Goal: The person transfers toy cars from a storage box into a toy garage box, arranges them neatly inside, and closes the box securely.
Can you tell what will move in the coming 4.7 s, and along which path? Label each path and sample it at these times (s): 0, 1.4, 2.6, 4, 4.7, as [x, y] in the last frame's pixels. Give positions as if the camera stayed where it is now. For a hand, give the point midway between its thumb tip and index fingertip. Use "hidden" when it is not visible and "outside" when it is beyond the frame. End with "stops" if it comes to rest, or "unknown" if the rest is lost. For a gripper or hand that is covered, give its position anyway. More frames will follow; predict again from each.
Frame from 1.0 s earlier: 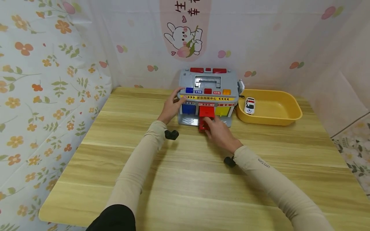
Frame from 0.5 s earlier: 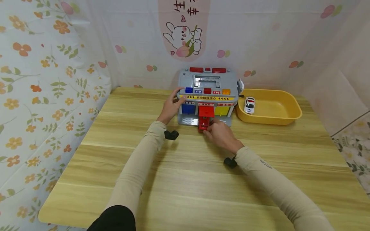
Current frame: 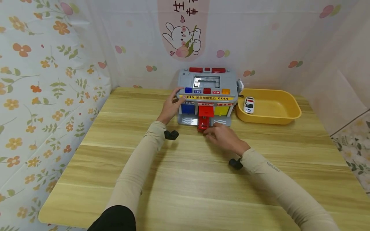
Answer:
right hand: [208, 136] [208, 129] [217, 121] [209, 105] [211, 102]

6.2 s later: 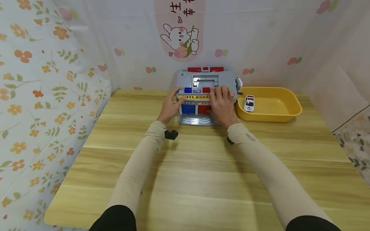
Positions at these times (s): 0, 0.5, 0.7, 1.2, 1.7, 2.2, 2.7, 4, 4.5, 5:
white toy police car: [249, 103] [249, 103] [249, 103] [249, 103] [249, 103] [249, 102] [249, 101] [253, 99] [258, 98] [256, 102]
right hand: [212, 99] [212, 98] [212, 99] [215, 100] [253, 96] [249, 107] [247, 107] [250, 104] [255, 104] [254, 110]

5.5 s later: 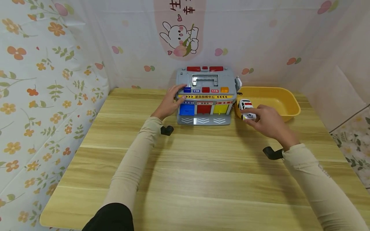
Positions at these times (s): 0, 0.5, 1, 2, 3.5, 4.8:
white toy police car: [247, 110] [234, 117] [220, 122] [191, 123] [187, 120] [186, 119]
right hand: [246, 118] [233, 126] [219, 132] [189, 131] [190, 126] [191, 131]

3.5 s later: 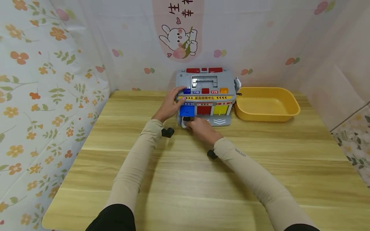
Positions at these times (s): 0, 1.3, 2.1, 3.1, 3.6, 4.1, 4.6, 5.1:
right hand: [190, 127] [191, 132] [195, 127] [199, 123] [209, 116] [209, 118] [192, 137] [194, 129]

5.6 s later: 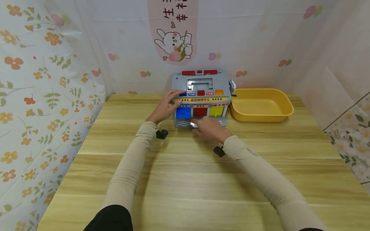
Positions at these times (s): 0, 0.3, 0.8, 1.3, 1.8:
left hand: [186, 96] [187, 100] [187, 104] [186, 104] unknown
right hand: [194, 128] [199, 123] [207, 120] [217, 110] unknown

